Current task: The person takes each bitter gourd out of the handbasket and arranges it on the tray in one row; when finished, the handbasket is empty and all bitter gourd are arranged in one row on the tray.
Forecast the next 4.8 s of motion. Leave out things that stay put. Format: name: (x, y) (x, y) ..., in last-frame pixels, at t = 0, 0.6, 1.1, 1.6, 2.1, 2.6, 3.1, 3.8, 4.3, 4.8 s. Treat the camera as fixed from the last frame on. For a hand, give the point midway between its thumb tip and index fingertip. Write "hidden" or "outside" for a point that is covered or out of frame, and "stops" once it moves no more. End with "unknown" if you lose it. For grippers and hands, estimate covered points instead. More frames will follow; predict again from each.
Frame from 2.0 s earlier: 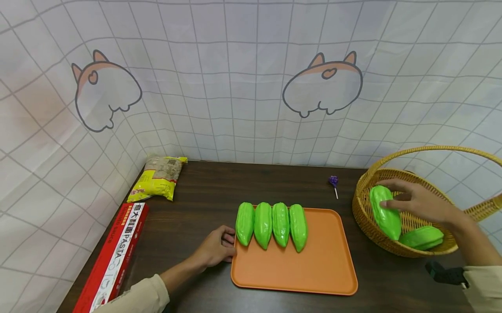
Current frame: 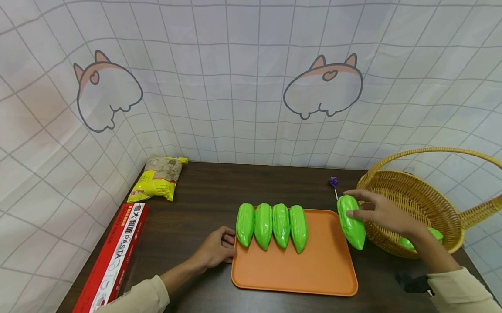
green bitter gourd: (351, 222) (342, 223) (335, 223) (326, 225) (318, 229) stops
right hand: (341, 201) (333, 203) (328, 203) (320, 207) (313, 210) (312, 210) (314, 208) (317, 206) (329, 207) (359, 203)

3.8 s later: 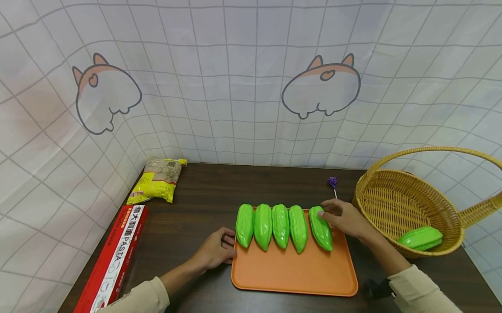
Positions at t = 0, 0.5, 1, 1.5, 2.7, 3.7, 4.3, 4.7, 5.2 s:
green bitter gourd: (420, 238) (420, 238) (420, 238) (420, 238) (413, 233) (397, 227) (396, 225) (395, 224) (394, 220)
right hand: (316, 206) (329, 207) (358, 202) (389, 200) (395, 199) (384, 199) (383, 208) (382, 205) (382, 202)

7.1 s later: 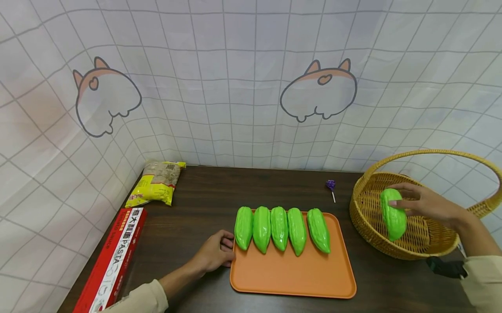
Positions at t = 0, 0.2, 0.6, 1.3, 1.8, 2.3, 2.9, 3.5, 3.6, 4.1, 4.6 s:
green bitter gourd: (394, 214) (396, 213) (391, 213) (364, 224) (345, 232) (338, 232) (333, 234) (334, 237) (333, 237) (332, 233) (332, 232)
right hand: (384, 193) (385, 192) (382, 192) (355, 201) (336, 211) (328, 212) (325, 216) (325, 219) (326, 220) (325, 216) (325, 214)

